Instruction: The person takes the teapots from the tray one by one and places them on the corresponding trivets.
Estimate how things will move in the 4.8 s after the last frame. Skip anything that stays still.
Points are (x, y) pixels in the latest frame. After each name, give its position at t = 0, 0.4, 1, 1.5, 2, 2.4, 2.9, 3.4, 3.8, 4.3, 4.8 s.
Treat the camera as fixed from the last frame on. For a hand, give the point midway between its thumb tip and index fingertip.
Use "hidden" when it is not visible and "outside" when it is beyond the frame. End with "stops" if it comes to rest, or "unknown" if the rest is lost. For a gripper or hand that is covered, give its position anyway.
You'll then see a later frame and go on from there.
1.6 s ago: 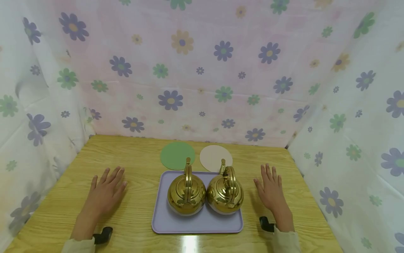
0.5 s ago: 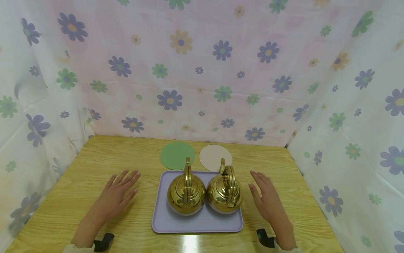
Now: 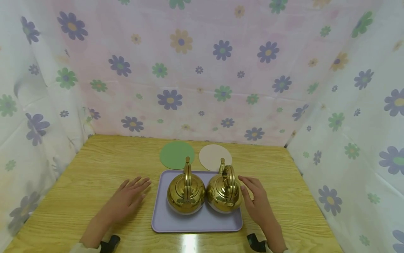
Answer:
left hand: (145, 189) (150, 193) (155, 193) stops
right hand: (236, 181) (234, 179) (231, 177) (228, 177) (226, 179) (225, 178) (226, 179) (225, 179) (225, 177) (224, 176) (226, 174)

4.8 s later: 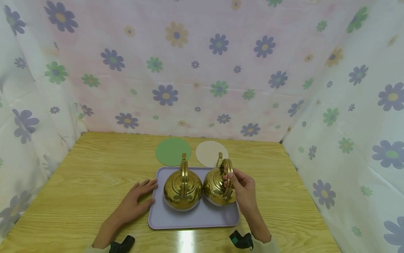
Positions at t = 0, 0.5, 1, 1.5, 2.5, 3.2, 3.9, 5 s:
gold teapot: (221, 185) (222, 184) (222, 182) (221, 180) (221, 176) (219, 173) (219, 170) (217, 165)
right hand: (223, 170) (224, 168) (225, 165) (225, 163) (223, 160) (220, 157) (219, 155) (220, 149)

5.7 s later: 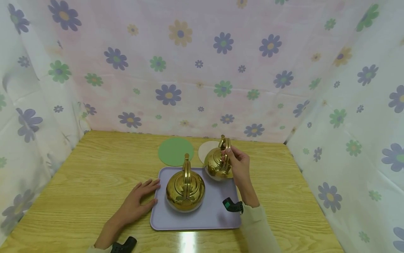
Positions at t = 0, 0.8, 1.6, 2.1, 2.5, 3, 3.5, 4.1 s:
gold teapot: (220, 163) (218, 159) (215, 156) (215, 154) stops
right hand: (222, 147) (219, 143) (217, 139) (216, 137) stops

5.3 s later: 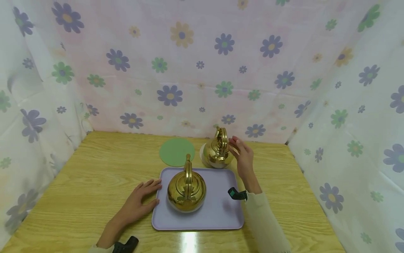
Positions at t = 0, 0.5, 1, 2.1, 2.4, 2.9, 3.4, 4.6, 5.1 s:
right hand: (230, 138) (237, 145) (233, 154) (207, 165) (199, 168) (190, 171) (185, 170) (181, 173) (181, 172)

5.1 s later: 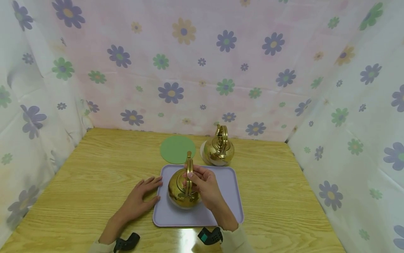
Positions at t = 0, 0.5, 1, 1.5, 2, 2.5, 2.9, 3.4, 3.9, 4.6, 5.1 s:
gold teapot: (187, 188) (186, 185) (185, 183) (183, 178) (183, 175) (182, 174) (182, 170) (183, 165) (182, 163) (181, 161) (180, 159)
right hand: (182, 170) (182, 168) (181, 166) (181, 162) (180, 159) (179, 156) (179, 153) (178, 149) (177, 146) (177, 142) (176, 141)

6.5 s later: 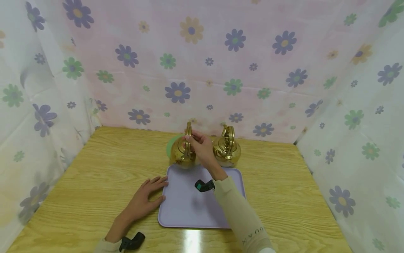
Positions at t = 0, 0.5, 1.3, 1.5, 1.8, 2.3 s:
right hand: (182, 133) (179, 129) (178, 128) stops

